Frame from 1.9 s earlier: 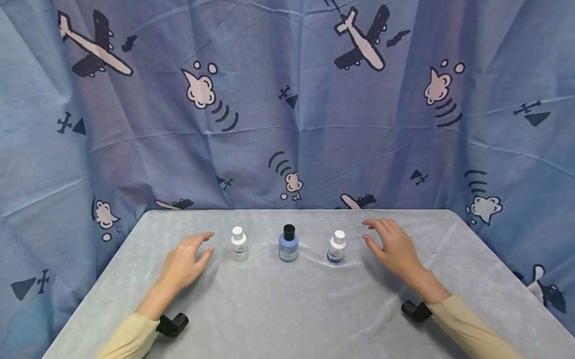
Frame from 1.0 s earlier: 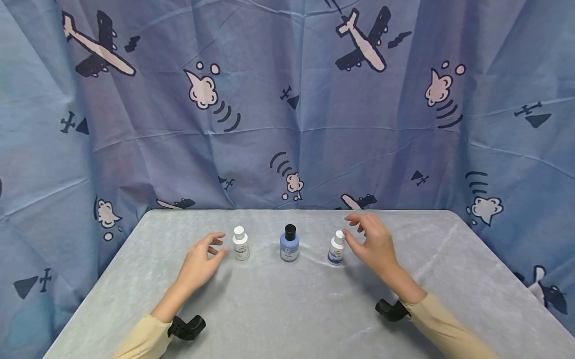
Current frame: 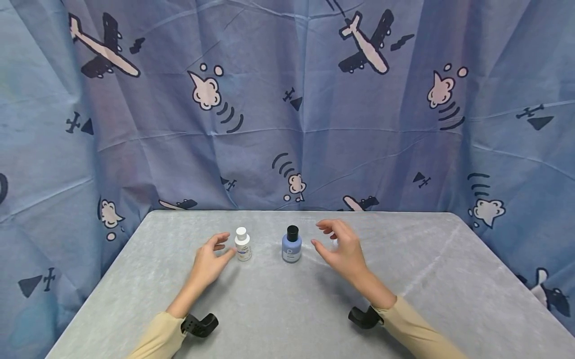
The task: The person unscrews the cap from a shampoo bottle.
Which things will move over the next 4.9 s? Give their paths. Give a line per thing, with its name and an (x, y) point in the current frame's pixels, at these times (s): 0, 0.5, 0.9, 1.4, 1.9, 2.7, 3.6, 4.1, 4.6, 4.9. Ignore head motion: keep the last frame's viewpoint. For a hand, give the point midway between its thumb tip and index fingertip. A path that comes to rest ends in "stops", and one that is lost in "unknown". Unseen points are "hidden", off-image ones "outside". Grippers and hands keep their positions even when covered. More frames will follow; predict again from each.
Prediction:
white bottle cap: (242, 232) (242, 232) (242, 232) (242, 232) (241, 232) (242, 231) (247, 230) (252, 232) (256, 234) (256, 234)
left hand: (242, 240) (247, 241) (251, 241) (252, 243) (253, 243) (255, 242) (256, 241) (260, 244) stops
right hand: (325, 233) (311, 236) (302, 236) (296, 236) (288, 235) (280, 231) (272, 228) (265, 228) stops

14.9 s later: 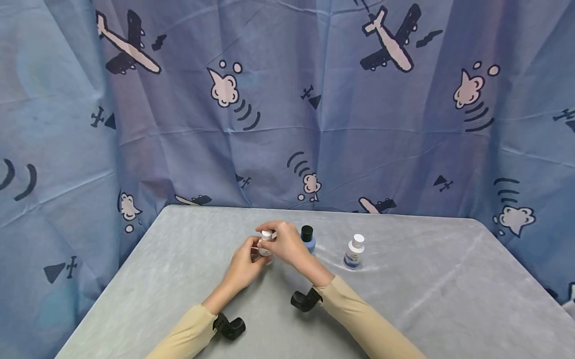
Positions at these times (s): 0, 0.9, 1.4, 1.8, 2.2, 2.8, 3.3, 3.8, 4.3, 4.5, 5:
white bottle cap: (267, 235) (267, 230) (270, 228) (270, 229) (273, 233) (272, 240) (271, 245) (271, 249) stops
left hand: (278, 247) (275, 243) (274, 241) (271, 241) (270, 241) (269, 241) (266, 242) (263, 242) (261, 247) (264, 252) (275, 264)
right hand: (267, 236) (271, 230) (274, 230) (275, 230) (279, 231) (281, 240) (280, 246) (279, 249) (280, 248) (283, 251) (303, 254)

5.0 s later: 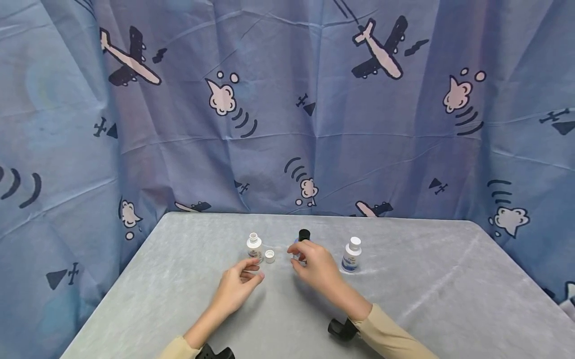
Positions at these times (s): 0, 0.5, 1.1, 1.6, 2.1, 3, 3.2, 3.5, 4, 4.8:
left hand: (272, 267) (287, 265) (299, 248) (309, 244) (313, 246) stops
right hand: (300, 256) (321, 255) (326, 248) (324, 239) (323, 237) (320, 235) stops

